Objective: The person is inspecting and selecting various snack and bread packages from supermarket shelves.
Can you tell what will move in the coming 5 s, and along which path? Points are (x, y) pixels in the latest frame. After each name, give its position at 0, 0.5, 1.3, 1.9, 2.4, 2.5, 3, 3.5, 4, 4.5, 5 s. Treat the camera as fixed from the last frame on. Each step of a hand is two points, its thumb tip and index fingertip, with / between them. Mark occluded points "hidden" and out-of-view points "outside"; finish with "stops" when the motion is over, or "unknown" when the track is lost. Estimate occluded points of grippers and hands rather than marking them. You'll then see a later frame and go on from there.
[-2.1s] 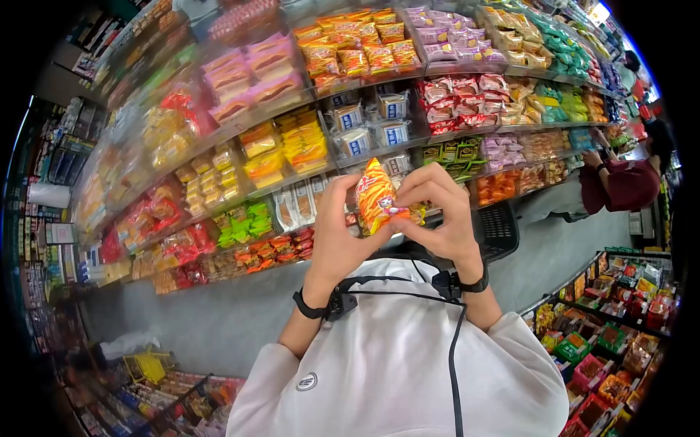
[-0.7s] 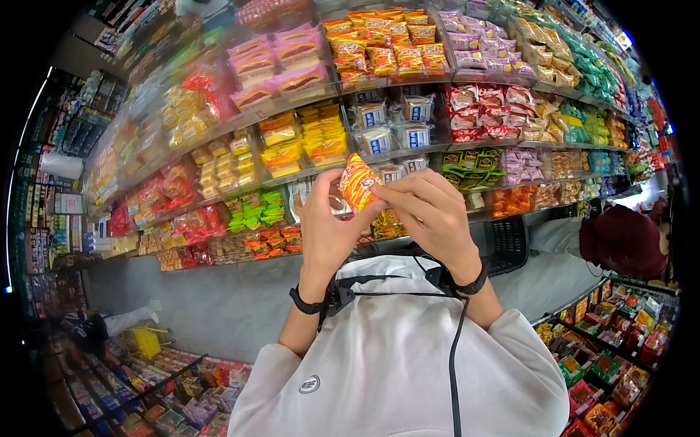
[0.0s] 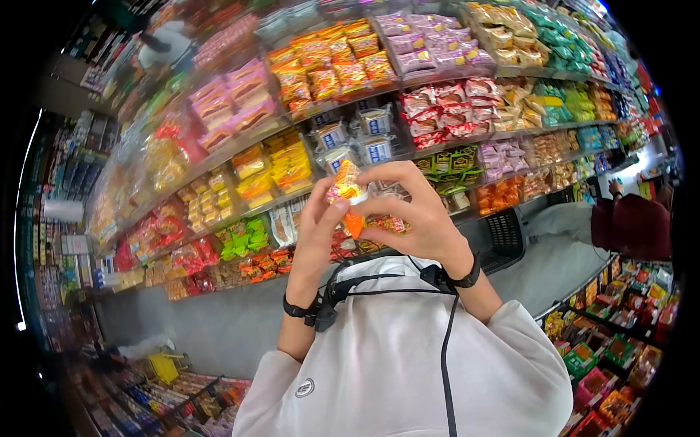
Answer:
orange striped snack packet: (348, 194) (410, 181) (346, 40) (333, 65) (324, 84) stops
left hand: (343, 198)/(343, 176) (423, 187)/(416, 153) (374, 52)/(364, 18) (383, 62)/(384, 55) (356, 186)/(357, 183) (347, 202)/(347, 202) (320, 241)/(318, 240) (297, 236)/(295, 234) (276, 200)/(270, 192) (280, 188)/(275, 187) (274, 184)/(271, 185)
right hand: (365, 232)/(360, 211) (431, 210)/(435, 199) (509, 185)/(505, 182) (520, 193)/(516, 191) (488, 185)/(486, 184) (481, 196)/(483, 194) (468, 201)/(467, 196) (462, 228)/(461, 231) (449, 282)/(443, 284) (430, 302)/(423, 301) (430, 286)/(426, 287)

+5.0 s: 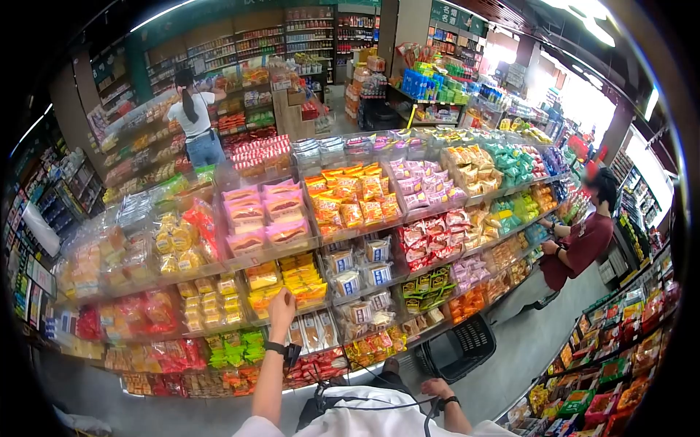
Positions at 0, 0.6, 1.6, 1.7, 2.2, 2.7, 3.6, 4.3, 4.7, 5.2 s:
yellow cake packet: (307, 293) (349, 318) (342, 345) (338, 344) (337, 349) (350, 356) (347, 359) (344, 364) (341, 372) (334, 352)
left hand: (292, 296)/(289, 297) (325, 312)/(323, 314) (316, 359)/(314, 352) (316, 362)/(312, 355) (316, 366)/(309, 356) (324, 368)/(321, 358) (324, 374)/(324, 359) (327, 379)/(325, 364) (328, 384)/(323, 373) (304, 372)/(300, 362)
right hand: (425, 385)/(421, 387) (392, 323)/(391, 320) (351, 345)/(349, 329) (346, 343)/(345, 330) (346, 348)/(347, 342) (360, 369)/(347, 353) (351, 369)/(337, 354) (350, 366)/(336, 351) (350, 371)/(333, 358) (345, 356)/(340, 342)

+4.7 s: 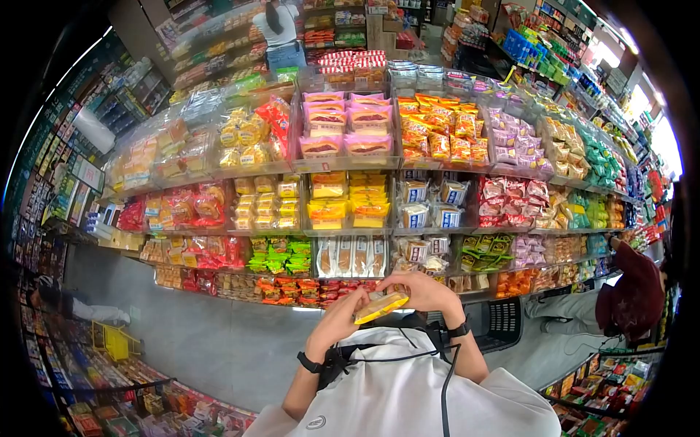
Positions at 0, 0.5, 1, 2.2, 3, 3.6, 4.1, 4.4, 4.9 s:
yellow cake packet: (382, 307) (382, 284) (373, 206) (368, 212) stops
clear bread pack with blue label: (447, 217) (447, 217) (447, 217) (449, 216) (444, 278) (509, 351) (538, 391) (550, 397) (558, 382)
left hand: (366, 316)/(364, 303) (345, 296)/(344, 284) (326, 298)/(323, 297) (338, 287)/(336, 287) (409, 285)/(412, 259) (469, 341)/(469, 315) (499, 383)/(503, 358) (512, 390)/(519, 364) (520, 371)/(523, 341)
right hand: (393, 309)/(380, 290) (393, 292)/(392, 275) (381, 212)/(391, 209) (435, 221)/(465, 211) (410, 288)/(429, 250) outside unknown

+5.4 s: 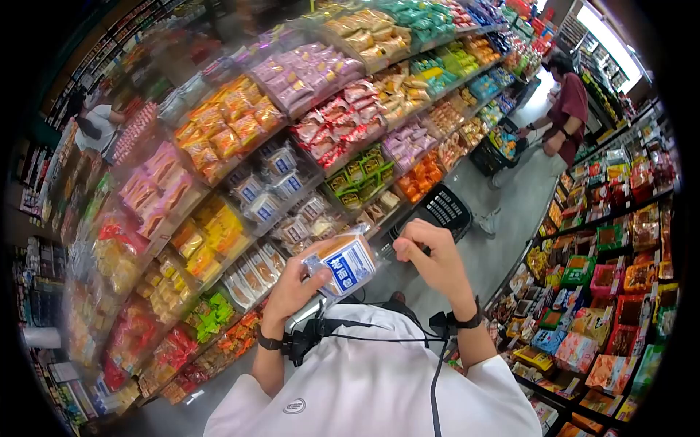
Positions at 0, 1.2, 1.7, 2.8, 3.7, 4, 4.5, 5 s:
clear bread pack with blue label: (345, 265) (449, 223) (441, 225) stops
clear bread pack with brown label: (293, 233) (293, 233) (293, 233) (316, 226) (422, 232) (451, 221) (456, 221) (478, 207)
left hand: (331, 273)/(333, 242) (297, 249)/(298, 241) (307, 238)/(292, 220) (322, 234)/(305, 219) (429, 264)/(414, 208) (454, 260)/(432, 196) (467, 253)/(435, 213) (480, 236)/(458, 204)
right hand: (395, 247)/(400, 248) (445, 221)/(464, 222) (457, 270)/(457, 277) (472, 236)/(471, 245) (441, 244)/(432, 202) (466, 226)/(460, 192) (470, 221)/(458, 192) (491, 211)/(479, 183)

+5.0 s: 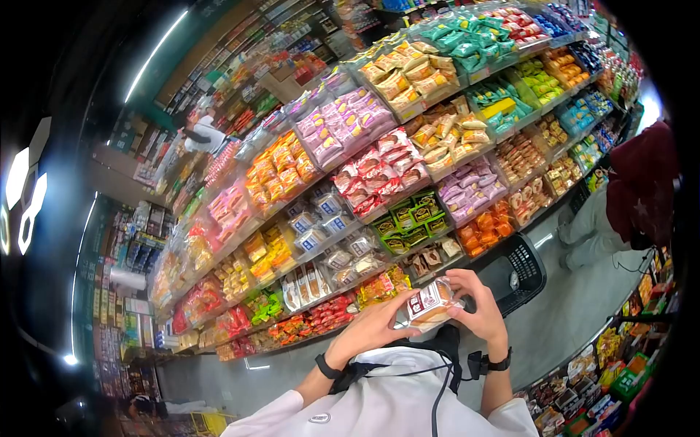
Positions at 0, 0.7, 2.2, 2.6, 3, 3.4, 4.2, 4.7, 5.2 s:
clear bread pack with brown label: (430, 303) (414, 308) (433, 281) (437, 281) (422, 265) (397, 259) (479, 265) (476, 293) (476, 293)
left hand: (418, 333)/(416, 291) (398, 329)/(395, 296) (403, 299)/(412, 268) (406, 299)/(419, 270) (394, 281)/(398, 268) (373, 281)/(373, 271) (341, 268)/(348, 263) (308, 254)/(312, 249) (340, 268)/(341, 269)
right hand: (443, 312)/(448, 274) (429, 311)/(430, 276) (435, 306)/(470, 265) (437, 307)/(473, 268) (426, 290)/(456, 250) (406, 278)/(427, 236) (476, 306)/(488, 302) (511, 309)/(509, 317) (484, 355)/(481, 355)

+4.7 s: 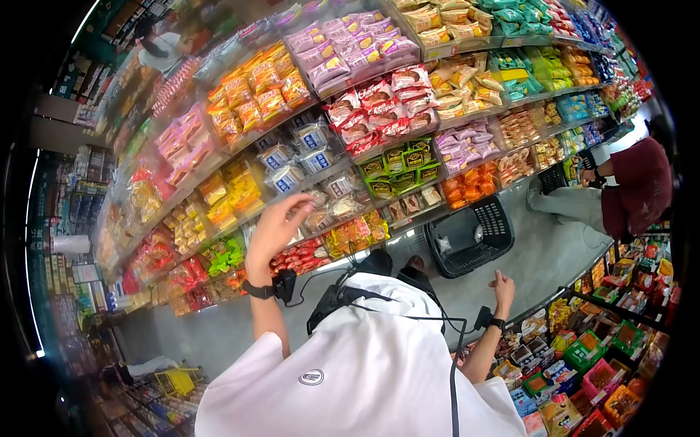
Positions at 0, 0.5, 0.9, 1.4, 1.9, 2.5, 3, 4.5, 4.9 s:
clear cream bread pack with brown label: (346, 206) (346, 206) (352, 205) (352, 200) (367, 201) (475, 296) (494, 310) (496, 314) (489, 310)
left hand: (309, 208)/(310, 200) (322, 214)/(322, 214) (353, 208)/(351, 197) (353, 196)/(350, 197) (354, 196)/(358, 190) (470, 292)/(476, 280) (494, 304)/(500, 289) (498, 314)/(495, 289) (477, 303)/(473, 291)
right hand: (498, 272)/(495, 280) (460, 309)/(458, 309) (460, 320)/(456, 316) (467, 310)/(462, 307) (495, 219)/(491, 218) (488, 312)/(479, 269) (517, 299)/(504, 290) (506, 341)/(512, 297) (504, 338)/(508, 294)

